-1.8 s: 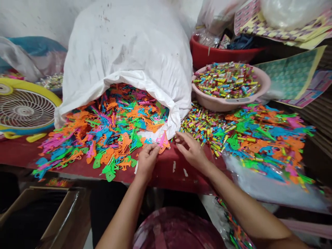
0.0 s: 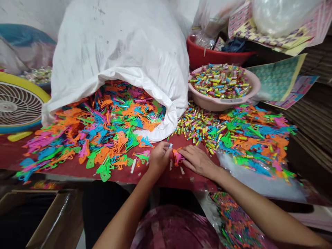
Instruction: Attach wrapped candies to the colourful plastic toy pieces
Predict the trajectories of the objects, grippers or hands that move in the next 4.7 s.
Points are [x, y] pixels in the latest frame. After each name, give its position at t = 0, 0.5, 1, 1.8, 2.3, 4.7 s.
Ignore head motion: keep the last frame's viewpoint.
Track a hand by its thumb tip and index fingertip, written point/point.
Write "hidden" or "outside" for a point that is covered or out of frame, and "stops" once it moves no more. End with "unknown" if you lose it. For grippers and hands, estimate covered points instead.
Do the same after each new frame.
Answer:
orange and pink plastic toy pieces: [177, 156] [179, 142] [180, 144] [173, 145] hidden hidden
left hand: [170, 149]/[169, 146] [172, 151]/[170, 150] [171, 151]/[170, 149] [170, 152]/[171, 151] [153, 152]/[151, 147] [175, 148]/[175, 150]
right hand: [183, 159]/[178, 153] [182, 142]/[180, 142] [182, 146]/[182, 152] [175, 148]/[176, 155] unknown

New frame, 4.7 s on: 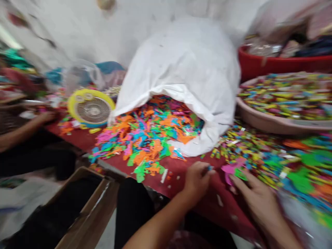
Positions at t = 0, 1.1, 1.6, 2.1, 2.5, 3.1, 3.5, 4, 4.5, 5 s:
pink and green plastic toy pieces: hidden [223, 174] outside hidden hidden hidden hidden hidden hidden hidden
orange and blue plastic toy pieces: [181, 155] [181, 155] [181, 155] [181, 155] [185, 150] [195, 156] [203, 161] [216, 169] [217, 172] [224, 173]
blue wrapped candy: [210, 168] [211, 177] hidden hidden hidden hidden hidden hidden hidden hidden
pink wrapped candy: hidden hidden hidden [202, 173] [181, 171] [189, 163] [191, 164] [202, 166] [203, 166] hidden
left hand: [217, 171]/[216, 173] [213, 181]/[216, 180] [209, 158]/[207, 156] [197, 179]/[201, 172] [186, 171]/[182, 169] [193, 168]/[191, 163] [194, 166]/[192, 165] [204, 173]/[203, 170] [205, 175]/[207, 171] [209, 181]/[212, 177]

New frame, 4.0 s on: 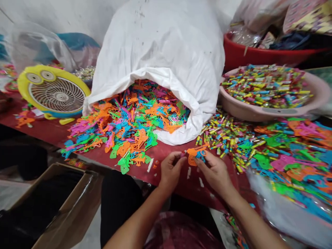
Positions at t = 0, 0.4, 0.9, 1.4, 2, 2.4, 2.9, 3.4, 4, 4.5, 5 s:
orange and blue plastic toy pieces: [196, 154] [197, 157] [202, 158] outside hidden hidden hidden hidden hidden hidden hidden
orange plastic toy piece: [173, 128] [173, 128] [173, 128] [173, 128] [170, 128] [179, 132] [190, 156] [204, 148] [198, 150] [199, 152] outside
yellow wrapped candy: hidden hidden hidden hidden [185, 154] [174, 151] [181, 151] [187, 155] [189, 158] hidden hidden
left hand: [186, 159]/[185, 156] [186, 161]/[189, 157] [190, 165]/[193, 162] [198, 140]/[198, 140] [184, 157]/[184, 155] [178, 153]/[176, 151] [187, 155]/[182, 152] [191, 158]/[186, 155] [194, 160]/[191, 160] [192, 162]/[192, 163] [219, 150]/[218, 146]
right hand: [196, 157]/[192, 155] [199, 162]/[193, 160] [201, 161]/[196, 161] outside [176, 128]/[172, 125] [181, 138]/[184, 139] [199, 154]/[192, 150] [205, 154]/[202, 153] [199, 156]/[199, 156] [198, 158]/[198, 163] outside

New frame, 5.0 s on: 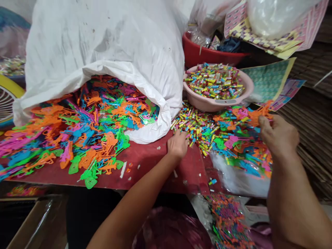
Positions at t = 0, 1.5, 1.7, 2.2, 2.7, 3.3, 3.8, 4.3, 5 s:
green and pink plastic toy pieces: hidden [166, 145] [172, 144] [173, 145] [170, 147] [171, 147] [172, 147] hidden hidden
left hand: [188, 140]/[187, 136] [161, 151]/[163, 151] [164, 153]/[164, 150] [160, 150]/[162, 146] [166, 153]/[165, 152] [166, 153]/[164, 155] [167, 156]/[166, 158] [191, 143]/[188, 141] [158, 153]/[158, 150]
right hand: [259, 117]/[265, 117] [165, 152]/[164, 148] [169, 151]/[170, 150] [169, 149]/[171, 152] [168, 151]/[168, 152] [168, 153]/[169, 155] [169, 152]/[172, 157] unknown

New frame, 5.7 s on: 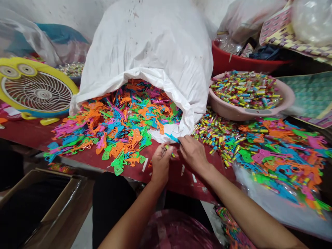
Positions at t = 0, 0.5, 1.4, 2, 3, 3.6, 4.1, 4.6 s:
blue plastic toy piece: [172, 138] [176, 146] [188, 158] [190, 157] [190, 163] [192, 159] [199, 150] [195, 152]
yellow-green wrapped candy: [169, 149] [173, 151] [178, 155] [177, 152] [176, 150] [176, 150] [184, 154] [185, 154]
left hand: [173, 147]/[170, 143] [176, 149]/[177, 149] [186, 156]/[184, 156] [183, 153]/[182, 151] [182, 152]/[178, 150] [180, 152]/[179, 150] [190, 155]/[185, 156] [190, 156]/[187, 158]
right hand: [181, 143]/[178, 143] [186, 156]/[180, 149] [192, 151]/[186, 151] [194, 154]/[190, 152] [195, 165]/[191, 156] [198, 164]/[192, 160] [202, 156]/[198, 158] [199, 159]/[195, 160]

